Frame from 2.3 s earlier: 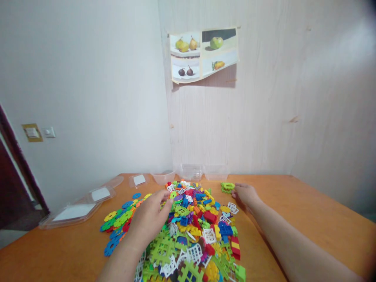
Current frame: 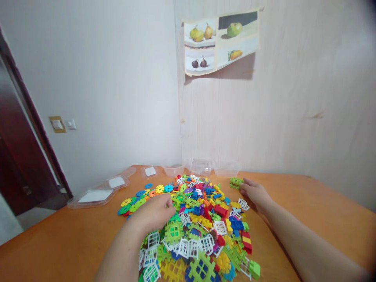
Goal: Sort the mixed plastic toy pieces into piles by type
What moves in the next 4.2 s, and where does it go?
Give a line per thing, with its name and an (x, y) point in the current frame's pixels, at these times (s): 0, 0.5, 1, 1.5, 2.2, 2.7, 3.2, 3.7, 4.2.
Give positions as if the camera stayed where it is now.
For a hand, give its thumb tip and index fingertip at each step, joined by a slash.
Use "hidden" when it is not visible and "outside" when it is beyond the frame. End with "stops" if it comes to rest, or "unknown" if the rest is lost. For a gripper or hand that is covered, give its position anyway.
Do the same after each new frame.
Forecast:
green square waffle piece: (174, 230) (174, 230) (190, 204) (248, 186) stops
green square waffle piece: hidden hidden hidden hidden hidden (190, 231) (189, 234) (202, 201) (250, 176)
left hand: (173, 210)/(170, 213) (171, 216)/(175, 210) (191, 193)/(188, 197) (188, 188)/(185, 196) (196, 224)/(200, 207) (185, 206)/(186, 205) (185, 205)/(186, 192) (187, 198)/(188, 195) (187, 201)/(187, 199)
right hand: (240, 186)/(237, 181) (222, 183)/(219, 182) (195, 212)/(186, 208) (248, 180)/(249, 182) (226, 183)/(224, 186) (201, 237)/(196, 227) (193, 236)/(196, 231) (206, 193)/(208, 196) (252, 178)/(252, 178)

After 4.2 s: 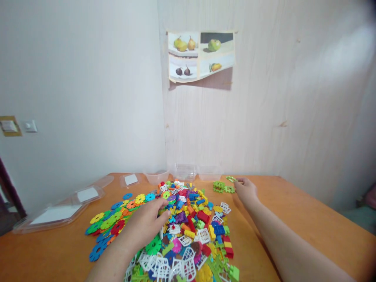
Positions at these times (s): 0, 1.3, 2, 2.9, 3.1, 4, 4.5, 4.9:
green square waffle piece: (231, 179) (228, 191) (228, 191) (228, 191) (228, 191) hidden hidden hidden
green square waffle piece: hidden hidden (181, 207) (181, 206) (182, 205) (216, 191) (227, 187) (226, 187)
yellow triangle piece: hidden hidden (173, 209) (167, 200) (168, 201) (170, 201) (168, 200) (166, 201)
left hand: (170, 211)/(170, 208) (165, 210)/(166, 205) (177, 214)/(177, 216) (175, 203)/(174, 205) (177, 202)/(175, 205) (178, 202)/(173, 207) (177, 202)/(174, 204) (174, 203)/(171, 199)
right hand: (234, 182)/(234, 182) (189, 222)/(184, 216) (186, 216)/(182, 203) (186, 202)/(191, 207) (186, 201)/(190, 205) unknown

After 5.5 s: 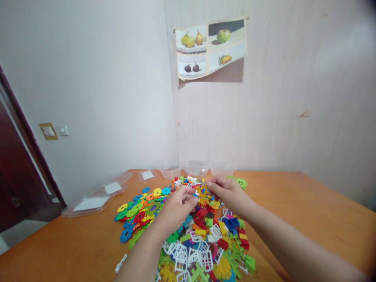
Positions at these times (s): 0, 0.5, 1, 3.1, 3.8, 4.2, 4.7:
left hand: (199, 199)/(197, 196) (191, 193)/(190, 197) (208, 207)/(208, 200) (86, 242)/(92, 235) (142, 228)/(136, 217) (170, 218)/(153, 204) (177, 206)/(169, 195)
right hand: (207, 184)/(208, 190) (248, 181)/(247, 183) (228, 207)/(224, 205) (233, 202)/(232, 205) stops

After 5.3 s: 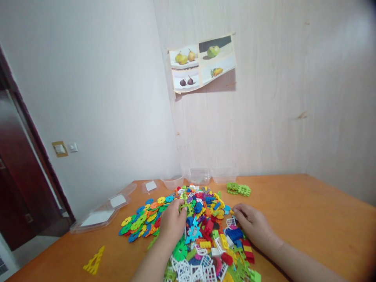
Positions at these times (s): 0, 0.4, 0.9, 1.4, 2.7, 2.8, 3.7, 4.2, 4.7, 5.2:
green square waffle piece: (183, 207) (191, 202) (210, 195) (241, 189) hidden hidden hidden hidden hidden hidden
green square waffle piece: hidden (191, 212) (190, 221) (185, 208) (236, 193) (237, 193) (237, 193) (237, 193) hidden hidden
green square waffle piece: hidden hidden hidden hidden hidden hidden hidden (181, 213) (218, 197) (238, 189)
left hand: (184, 209)/(185, 204) (192, 206)/(192, 203) (199, 212)/(201, 206) (187, 203)/(187, 202) (171, 196)/(173, 198) (169, 197)/(171, 199) (172, 226)/(174, 218) (180, 207)/(180, 204) (182, 199)/(180, 200) (173, 206)/(173, 208)
right hand: (234, 210)/(234, 218) (233, 212)/(230, 215) (211, 194)/(215, 200) (244, 186)/(244, 187) (245, 191)/(241, 185) unknown

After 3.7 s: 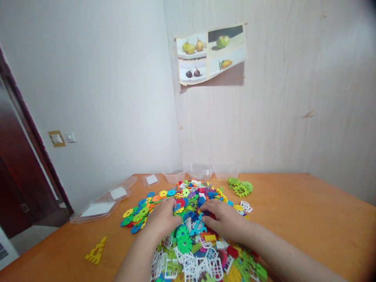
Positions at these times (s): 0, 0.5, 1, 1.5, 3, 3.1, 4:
green square waffle piece: hidden (190, 205) (224, 191) (242, 185) (248, 184) (248, 184) hidden
left hand: (176, 218)/(177, 211) (185, 200)/(184, 197) (187, 192)/(185, 193) (177, 198)/(177, 201) (201, 204)/(204, 200) (202, 203)/(204, 199) (181, 190)/(179, 191)
right hand: (205, 218)/(200, 213) (202, 206)/(197, 205) unknown

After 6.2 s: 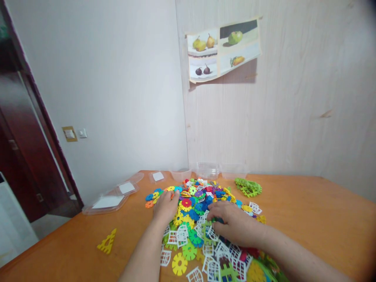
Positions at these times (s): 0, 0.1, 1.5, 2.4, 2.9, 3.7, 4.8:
purple triangle piece: hidden hidden (210, 191) (206, 197) (204, 196) (166, 181) (120, 222)
right hand: (216, 224)/(210, 225) (216, 218)/(216, 224) (218, 197)/(213, 197) (214, 200)/(218, 203) (215, 196)/(220, 201) (212, 187)/(216, 196) (216, 188)/(219, 196)

